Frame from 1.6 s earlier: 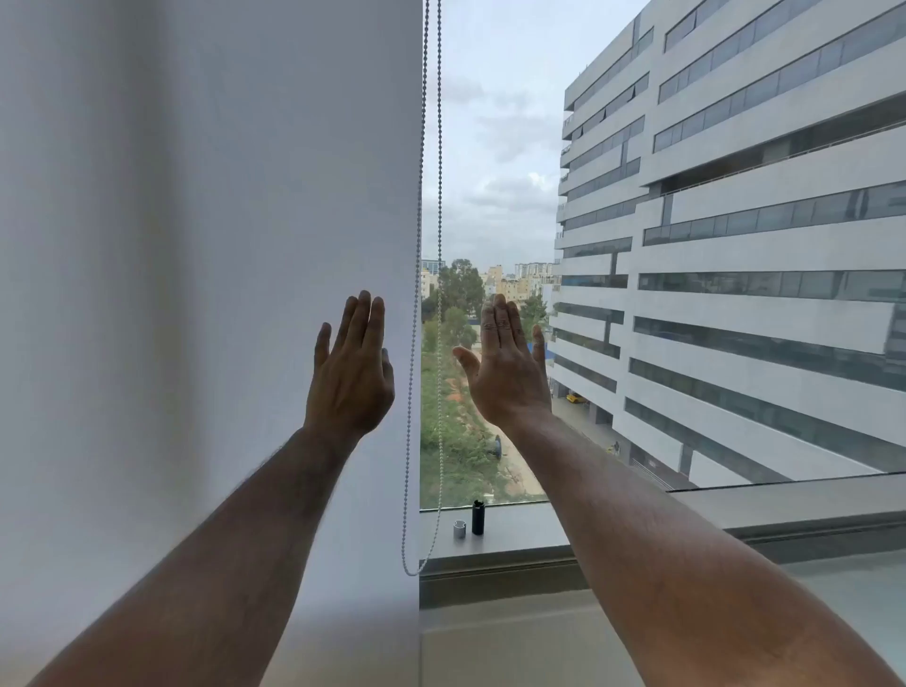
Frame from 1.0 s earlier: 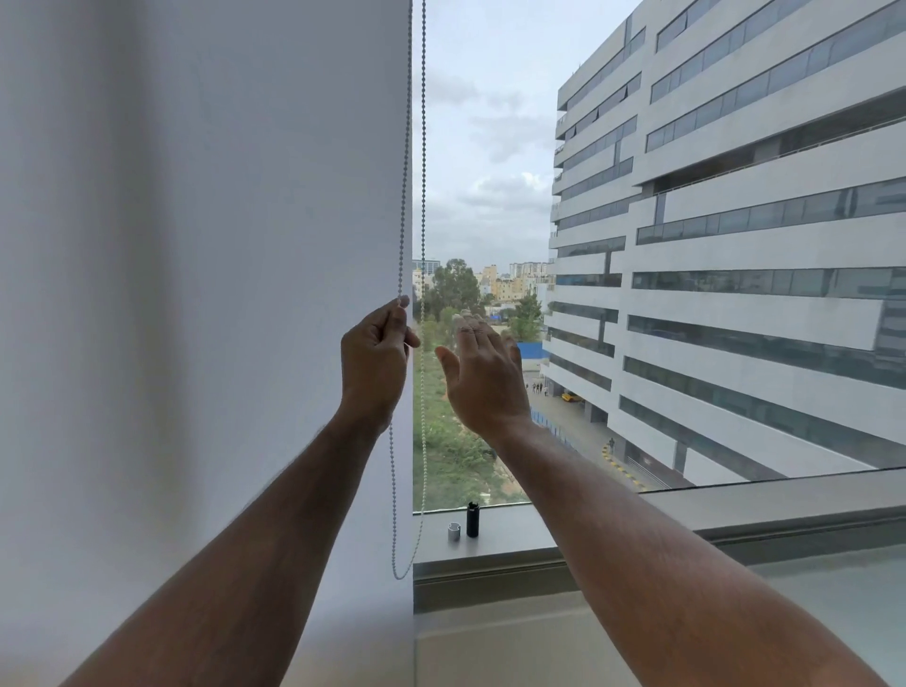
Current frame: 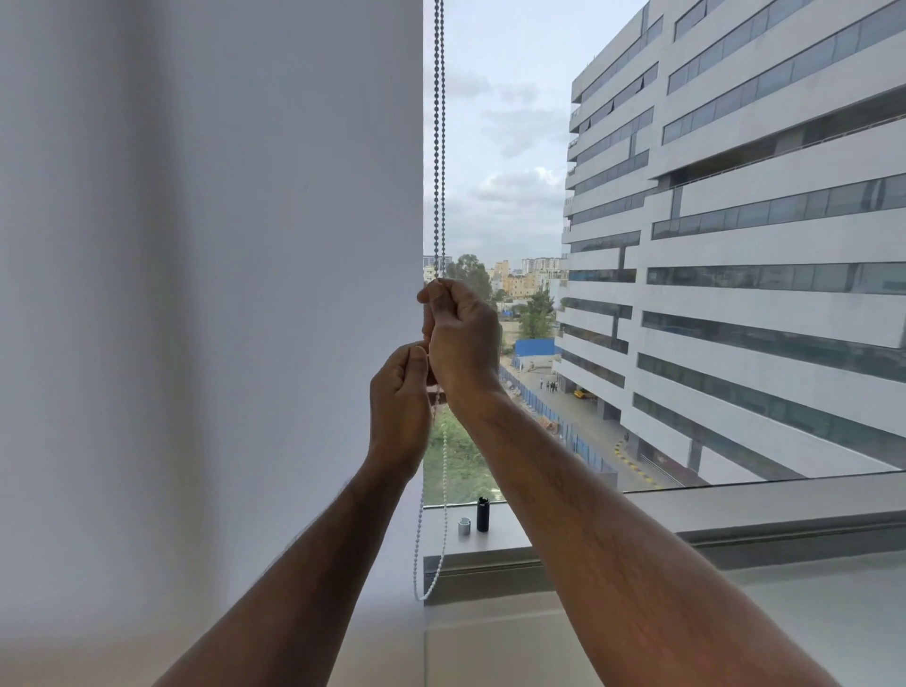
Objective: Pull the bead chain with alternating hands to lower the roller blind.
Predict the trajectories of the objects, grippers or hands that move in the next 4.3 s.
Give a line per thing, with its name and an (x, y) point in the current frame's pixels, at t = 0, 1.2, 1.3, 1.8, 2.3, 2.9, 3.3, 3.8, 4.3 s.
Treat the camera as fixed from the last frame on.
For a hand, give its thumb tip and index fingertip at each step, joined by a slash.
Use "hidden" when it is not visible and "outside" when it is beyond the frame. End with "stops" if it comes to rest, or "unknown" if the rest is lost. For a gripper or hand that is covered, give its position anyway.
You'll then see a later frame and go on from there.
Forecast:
white roller blind: (212, 340) (219, 336) (218, 338) (210, 343) (216, 341) (219, 330) (213, 324) (210, 317) (210, 308)
left hand: (416, 354)/(447, 364) (436, 313)/(460, 318) (431, 329)/(456, 335) (434, 404)/(458, 412) (417, 393)/(445, 385) (431, 250)/(449, 239) (427, 308)/(450, 314) (435, 366)/(458, 376) (441, 413)/(466, 426)
right hand: (438, 291)/(419, 300) (454, 412)/(433, 409) (468, 387)/(448, 379) (439, 253)/(424, 250) (445, 321)/(426, 327) (440, 408)/(420, 417) (441, 445)/(419, 451) (468, 265)/(469, 257) (450, 268)/(428, 272)

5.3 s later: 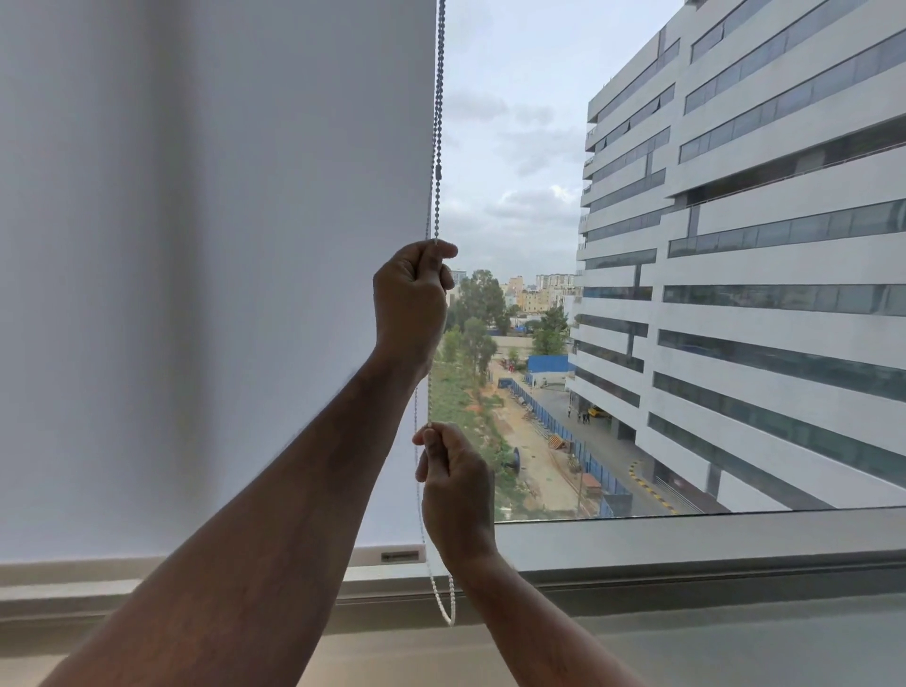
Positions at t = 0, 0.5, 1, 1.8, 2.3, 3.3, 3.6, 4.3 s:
white roller blind: (215, 289) (202, 277) (197, 265) (216, 245) (217, 229) (214, 203) (222, 192) (244, 162)
left hand: (431, 257)/(454, 258) (427, 321)/(453, 329) (436, 402)/(461, 410) (419, 251)/(426, 233) (428, 277)/(451, 281) (435, 412)/(461, 422) (409, 364)/(432, 354) (438, 253)/(459, 249)
right hand: (434, 438)/(414, 438) (464, 326)/(437, 314) (443, 263)/(423, 271) (442, 389)/(427, 393) (436, 446)/(421, 446) (453, 275)/(434, 276) (449, 322)/(430, 329) (440, 452)/(422, 454)

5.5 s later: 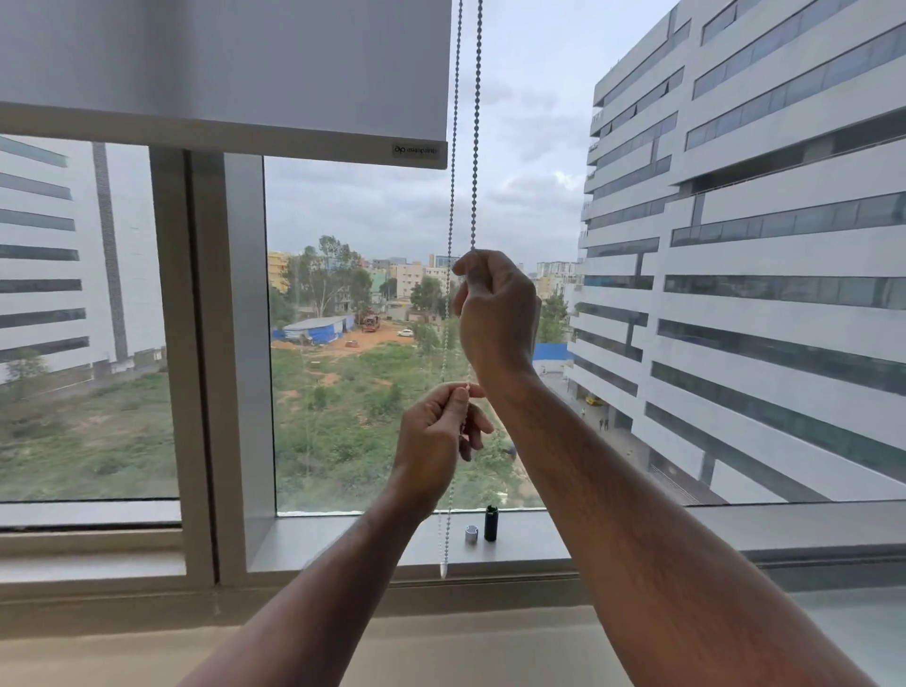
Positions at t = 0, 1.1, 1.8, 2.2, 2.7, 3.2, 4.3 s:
white roller blind: (224, 76) (252, 21) hidden hidden hidden hidden hidden
left hand: (459, 393)/(484, 401) (449, 265)/(469, 252) (449, 349)/(470, 350) (447, 380)/(466, 382) (420, 328)/(442, 318) (441, 232)/(453, 221) (449, 372)/(472, 384)
right hand: (477, 261)/(456, 268) (452, 446)/(434, 449) (465, 253)/(456, 254) (457, 265)/(438, 271) (451, 334)/(433, 342) (441, 410)/(423, 415) (455, 230)/(440, 240)

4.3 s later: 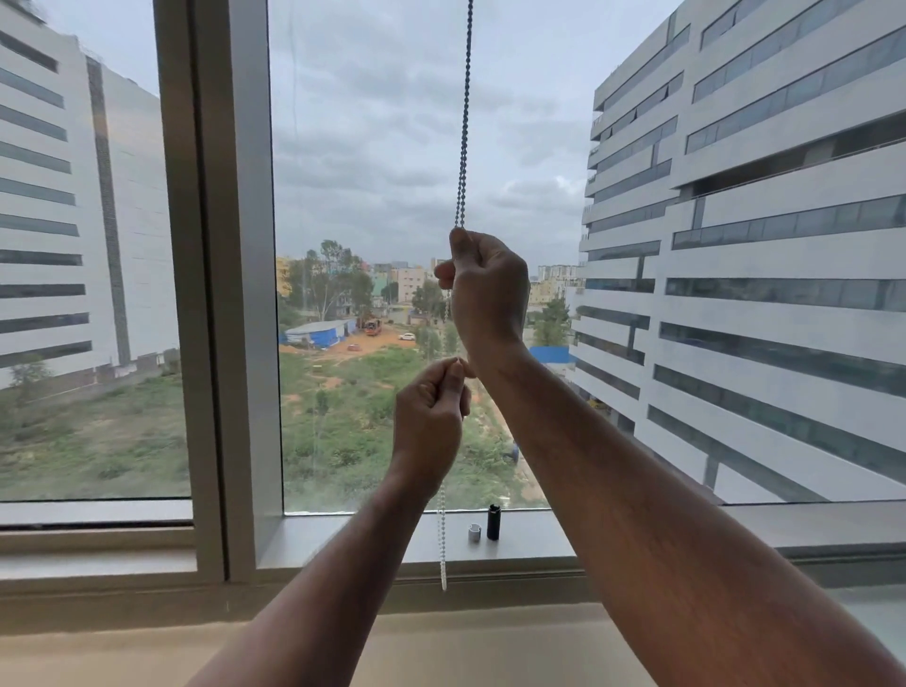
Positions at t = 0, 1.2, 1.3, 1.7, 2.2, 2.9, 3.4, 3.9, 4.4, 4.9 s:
white bead chain loop: (453, 297) (454, 293) (451, 294) (447, 291) (462, 291) (464, 300) (452, 297) (443, 307) (458, 308) (453, 323)
left hand: (454, 372)/(476, 383) (453, 222)/(480, 224) (452, 226)/(476, 232) (450, 304)/(472, 315) (465, 361)/(489, 378) (452, 190)/(480, 188) (450, 245)/(475, 248) (442, 250)/(469, 257) (452, 252)/(470, 275) (450, 306)/(472, 323)
right hand: (460, 236)/(446, 246) (452, 407)/(434, 421) (453, 401)/(432, 416) (490, 244)/(466, 240) (468, 215)/(444, 225) (461, 356)/(440, 375) (452, 409)/(428, 423) (489, 231)/(465, 227) (452, 211)/(436, 215) (455, 234)/(442, 235)

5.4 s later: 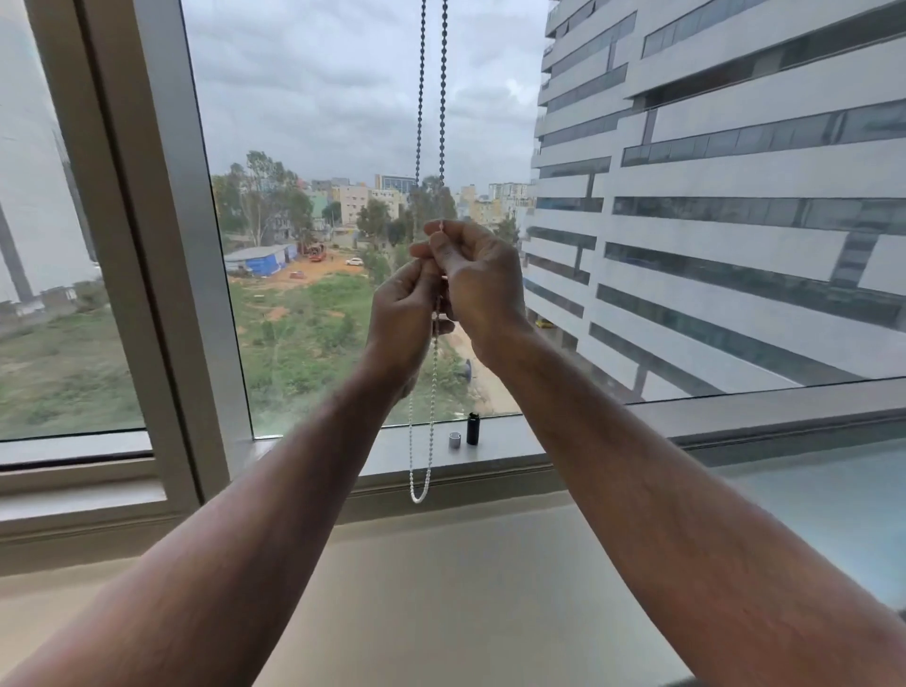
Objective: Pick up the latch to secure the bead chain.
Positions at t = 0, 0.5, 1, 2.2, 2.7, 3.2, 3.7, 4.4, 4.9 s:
white bead chain loop: (435, 255) (425, 306) (425, 306) (425, 306) (425, 306) (425, 306) (456, 318) (449, 325) (457, 328)
black cylindrical latch body: (473, 429) (473, 429) (473, 429) (472, 433) (474, 472) (473, 490) (479, 465) stops
small silver latch cap: (454, 441) (454, 441) (454, 441) (417, 425) (383, 400) (425, 418) (447, 443) (450, 445) (452, 450)
left hand: (435, 265)/(460, 278) (368, 346)/(391, 350) (403, 432)/(408, 440) (425, 427)/(425, 415) (377, 401)/(387, 397) (422, 421)/(430, 423) (449, 455)/(450, 442) (454, 461)/(454, 443) (454, 469)/(454, 451)
right hand: (436, 242)/(428, 234) (470, 375)/(459, 376) (480, 438)/(491, 430) (462, 444)/(463, 435) (468, 480)/(466, 467) (469, 498)/(470, 482) (466, 482)/(473, 447) (460, 481)/(474, 462) (465, 478)/(477, 460)

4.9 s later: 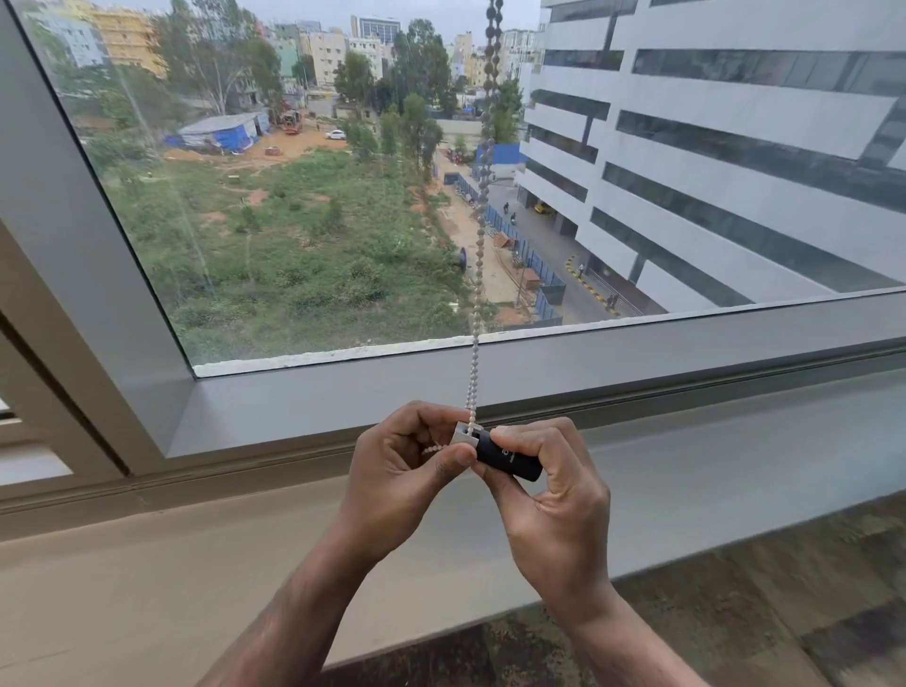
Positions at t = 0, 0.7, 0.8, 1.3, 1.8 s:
white bead chain loop: (480, 241) (461, 247) (457, 246) (422, 246) (426, 219)
black cylindrical latch body: (507, 456) (484, 464) (473, 473) (439, 473) (427, 470)
small silver latch cap: (464, 436) (454, 441) (445, 448) (427, 456) (426, 449)
left hand: (465, 454)/(464, 427) (453, 450)/(461, 426) (447, 460)/(460, 435) (419, 469)/(437, 429) (378, 464)/(395, 417)
right hand: (480, 464)/(501, 442) (452, 470)/(466, 441) (446, 473)/(459, 445) (420, 482)/(423, 457) (414, 484)/(423, 458)

